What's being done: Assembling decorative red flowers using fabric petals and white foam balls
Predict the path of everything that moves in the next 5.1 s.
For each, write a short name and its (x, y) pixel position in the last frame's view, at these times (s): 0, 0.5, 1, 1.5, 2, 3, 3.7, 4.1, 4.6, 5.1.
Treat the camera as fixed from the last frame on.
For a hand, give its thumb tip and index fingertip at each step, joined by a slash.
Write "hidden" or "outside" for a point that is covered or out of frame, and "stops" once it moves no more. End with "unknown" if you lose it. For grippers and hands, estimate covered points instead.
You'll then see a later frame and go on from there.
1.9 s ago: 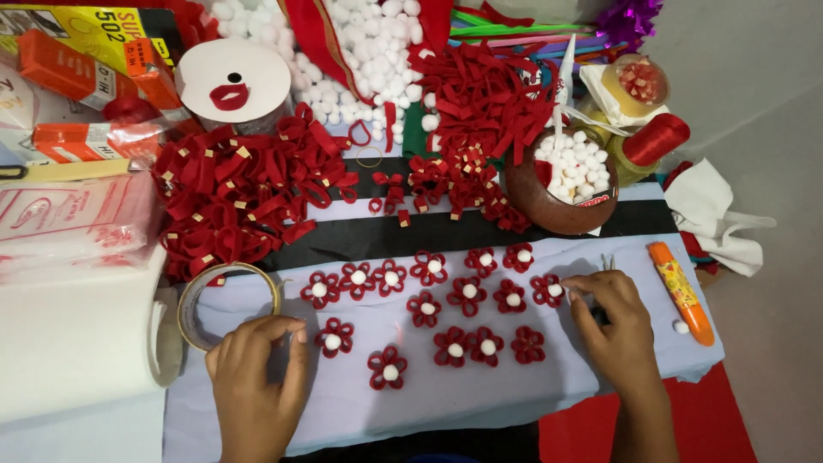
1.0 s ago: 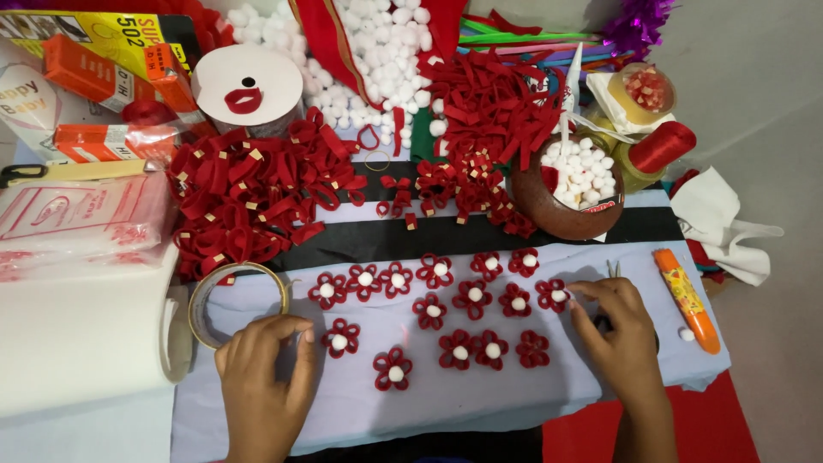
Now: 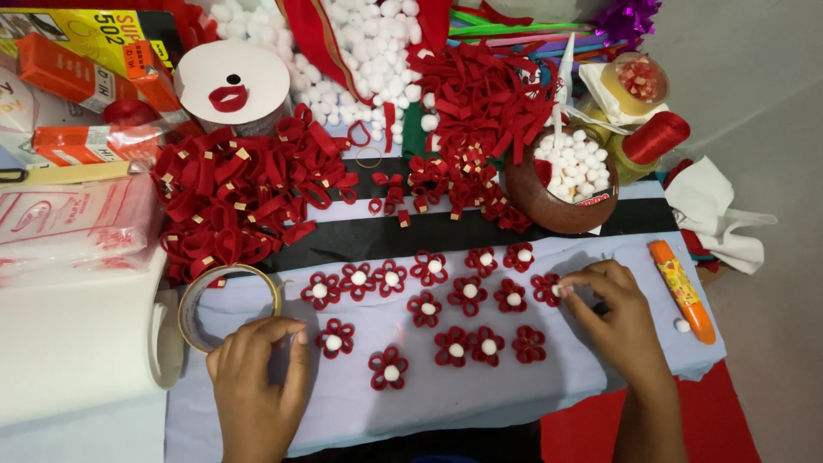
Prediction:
left hand: (300, 338)/(301, 330) (299, 339)/(300, 329) (301, 337)/(300, 328) (301, 337)/(300, 330) (301, 336)/(300, 329) (300, 342)/(304, 333) (273, 358)/(267, 342) (274, 352)/(268, 342) (276, 344)/(251, 310) (279, 345)/(261, 320)
right hand: (564, 295)/(559, 283) (558, 287)/(554, 279) (550, 292)/(553, 280) (562, 289)/(562, 277) (554, 297)/(555, 277) (579, 323)/(560, 325) (580, 321)/(563, 326) (588, 324)/(565, 329) (606, 325)/(581, 333) (488, 232)/(484, 224)

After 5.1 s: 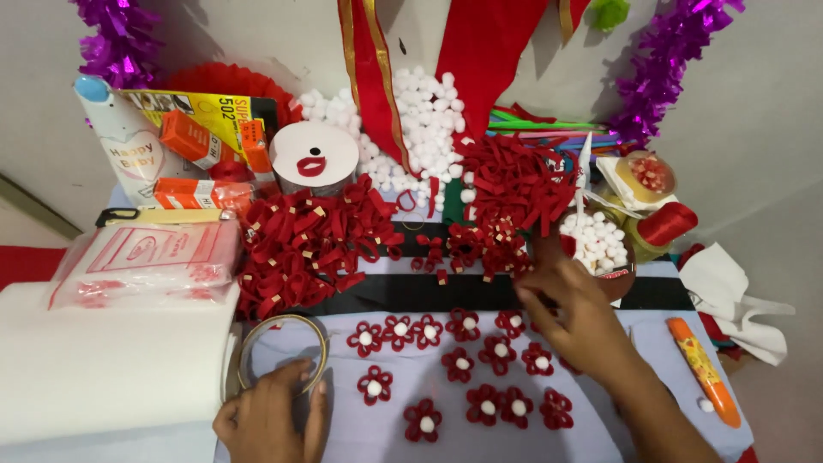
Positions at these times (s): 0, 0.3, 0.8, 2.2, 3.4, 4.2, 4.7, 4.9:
red fabric petal: hidden hidden (512, 220) (472, 284) hidden (420, 265) stops
left hand: (322, 387)/(307, 362) (313, 383)/(308, 374) (311, 376)/(312, 368) (417, 266)/(422, 256) (389, 245)/(398, 238) (389, 271)/(395, 268) (387, 278)/(389, 268) (386, 277)/(388, 268)
right hand: (522, 296)/(517, 288) (491, 236)/(471, 220) (511, 225)/(504, 212) (478, 283)/(474, 281) (401, 301)/(400, 296) (432, 266)/(429, 261) (420, 277)/(423, 269) (417, 290)/(419, 284)

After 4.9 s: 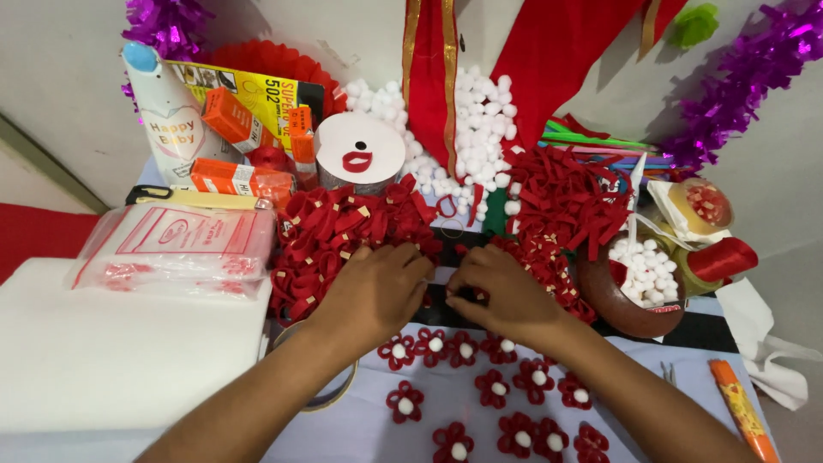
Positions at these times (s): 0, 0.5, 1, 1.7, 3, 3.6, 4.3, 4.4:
red fabric petal: (459, 284) (465, 293) (466, 302) (464, 289) (471, 290) (469, 291) (458, 282) (456, 282)
left hand: (422, 286)/(425, 276) (457, 288)/(470, 282) (461, 301)/(467, 289) (459, 293)/(466, 281) (458, 286)/(463, 275) (459, 290)/(462, 287) (455, 287)/(458, 281) (448, 284)/(451, 267)
right hand: (452, 302)/(455, 296) (472, 301)/(469, 298) (473, 308)/(469, 301) (469, 300)/(467, 304) (475, 305)/(482, 319) (470, 306)/(475, 313) (465, 298)/(470, 306) (461, 300)/(453, 298)

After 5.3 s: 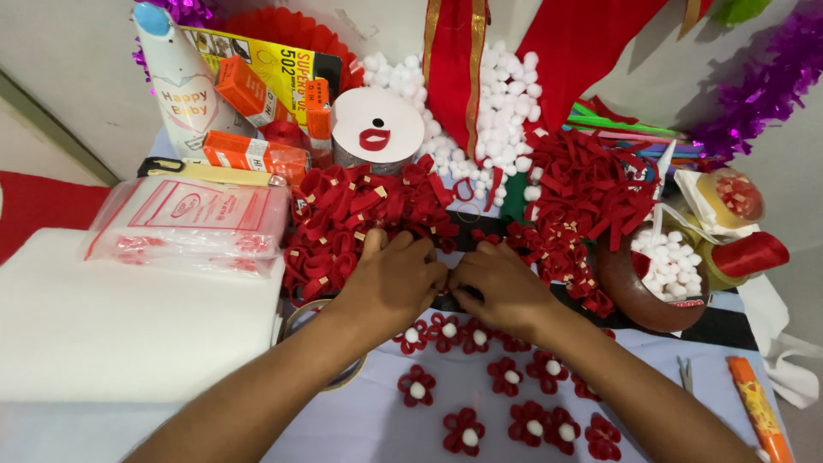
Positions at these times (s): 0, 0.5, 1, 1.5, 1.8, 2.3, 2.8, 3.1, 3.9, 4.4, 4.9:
red fabric petal: hidden hidden hidden hidden (492, 255) (448, 242) (482, 265) (482, 279) (461, 280) (451, 281) (449, 277)
left hand: (434, 286)/(429, 286) (433, 271)/(425, 280) (438, 274)/(428, 281) (430, 281)/(429, 277) (427, 281)/(439, 265) (423, 250)/(447, 232) (470, 263)/(472, 248) (475, 271)/(479, 266) (429, 267)/(426, 267) (439, 267)/(431, 279) (435, 266)/(431, 274)
right hand: (453, 294)/(463, 293) (449, 290)/(457, 289) (450, 291)/(451, 287) (488, 262)/(480, 256) (497, 248)/(490, 244) (455, 262)/(454, 250) (493, 272)/(477, 267) (492, 285)/(481, 273) (468, 294)/(473, 293) (462, 297)/(466, 292) (456, 294)/(459, 290)

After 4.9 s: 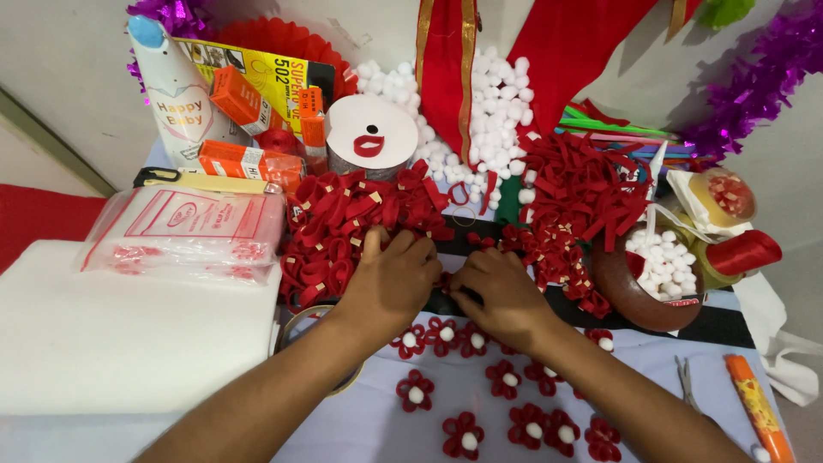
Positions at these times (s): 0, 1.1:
right hand: (452, 297)/(456, 293) (500, 252)/(497, 250)

